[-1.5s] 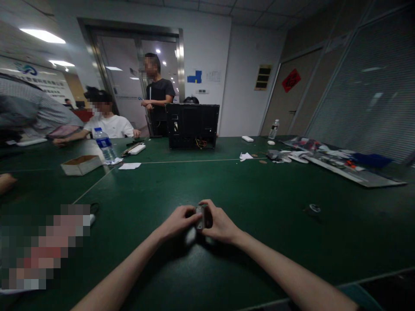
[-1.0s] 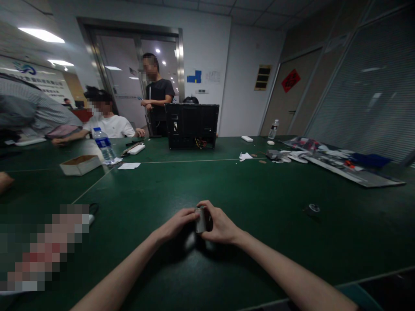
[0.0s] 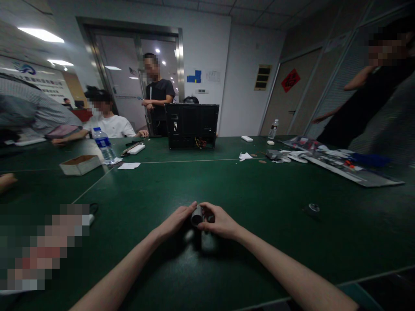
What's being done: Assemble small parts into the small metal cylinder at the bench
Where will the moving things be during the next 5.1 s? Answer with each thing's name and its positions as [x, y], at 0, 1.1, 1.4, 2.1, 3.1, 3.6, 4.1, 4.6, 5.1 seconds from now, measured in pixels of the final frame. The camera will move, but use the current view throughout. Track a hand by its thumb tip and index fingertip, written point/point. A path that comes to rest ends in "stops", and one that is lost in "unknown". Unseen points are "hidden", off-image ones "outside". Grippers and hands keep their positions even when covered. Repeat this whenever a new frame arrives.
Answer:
left hand: [198, 203]/[202, 221] [201, 211]/[197, 217] [200, 211]/[201, 218] [204, 217]/[199, 212] [198, 207]/[203, 214] [196, 204]/[198, 222] [199, 209]/[203, 214] [202, 220]/[204, 211] [203, 224]/[205, 212]

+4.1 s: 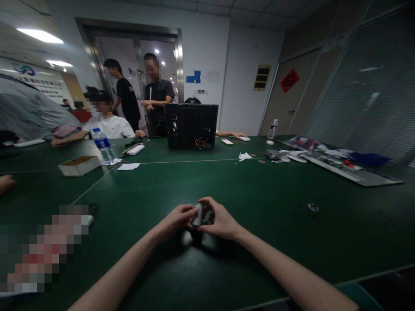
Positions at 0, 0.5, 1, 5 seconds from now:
left hand: [198, 209]/[202, 215] [201, 221]/[204, 211] [202, 224]/[204, 212] unknown
right hand: [198, 231]/[199, 204] [200, 233]/[197, 206] [202, 231]/[198, 208] [205, 264]/[209, 263]

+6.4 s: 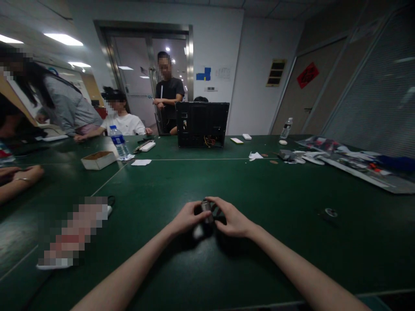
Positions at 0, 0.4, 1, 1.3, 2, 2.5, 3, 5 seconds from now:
left hand: [212, 213]/[212, 211] [209, 206]/[212, 217] [208, 203]/[209, 217] [212, 210]/[211, 214] [208, 203]/[212, 211] [212, 212]/[212, 210] [214, 212]/[213, 207] [208, 201]/[212, 212]
right hand: [217, 223]/[206, 200] [209, 227]/[205, 202] [208, 224]/[207, 205] [208, 226]/[208, 202] [209, 224]/[208, 201] [210, 225]/[207, 200] [210, 227]/[206, 200] [210, 219]/[207, 202]

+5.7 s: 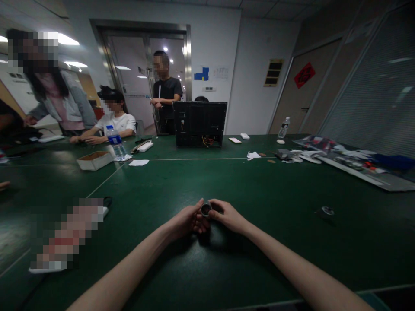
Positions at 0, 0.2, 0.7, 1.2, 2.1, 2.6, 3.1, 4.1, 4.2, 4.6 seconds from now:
larger silver metal cylinder: [206, 210] [205, 210] [206, 213] [205, 210] [207, 214] [206, 213] [207, 214] [219, 204] [244, 202] [365, 237]
tiny silver metal part: hidden hidden hidden hidden [207, 209] [208, 208] [210, 212] [214, 220] stops
left hand: [203, 200]/[208, 219] [205, 205]/[209, 215] [210, 211]/[211, 209] [210, 213]/[210, 205] [209, 222]/[210, 213] [209, 223]/[208, 213] [208, 222]/[207, 213] [209, 232]/[206, 211] stops
right hand: [207, 214]/[204, 209] [206, 222]/[204, 203] [207, 226]/[205, 200] [209, 223]/[203, 202] [210, 207]/[207, 208] [212, 206]/[209, 207] [215, 214]/[213, 214] [217, 213]/[217, 205] [240, 209]/[240, 201] [351, 234]/[360, 235]

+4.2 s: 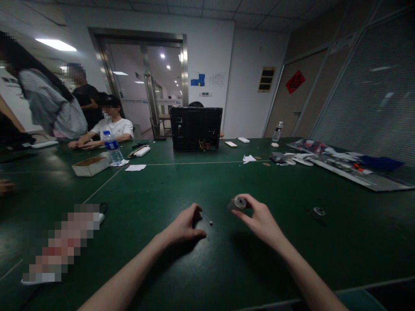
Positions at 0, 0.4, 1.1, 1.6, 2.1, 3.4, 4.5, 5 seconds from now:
larger silver metal cylinder: [238, 205] [352, 236] stops
tiny silver metal part: [211, 223] [211, 223] [211, 223] [206, 221] [200, 219] [201, 214] stops
left hand: [207, 236]/[203, 214] [208, 237]/[205, 215] [208, 236]/[204, 217] [205, 236]/[203, 219] [203, 224]/[200, 222] [200, 213]/[201, 213] stops
right hand: [236, 211]/[236, 204] [341, 233]/[349, 234] [252, 222]/[246, 213] [210, 218]/[205, 219] [202, 218]/[201, 222] [202, 210]/[201, 213] stops

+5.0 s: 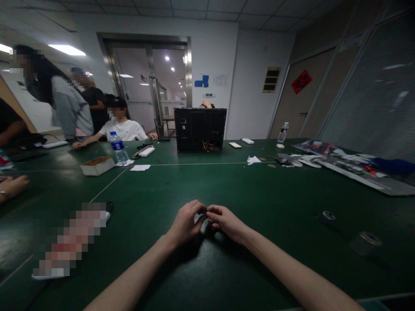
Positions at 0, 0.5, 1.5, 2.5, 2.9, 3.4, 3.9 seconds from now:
right hand: [207, 214]/[205, 215] [209, 207]/[207, 212] [355, 227]/[356, 223] unknown

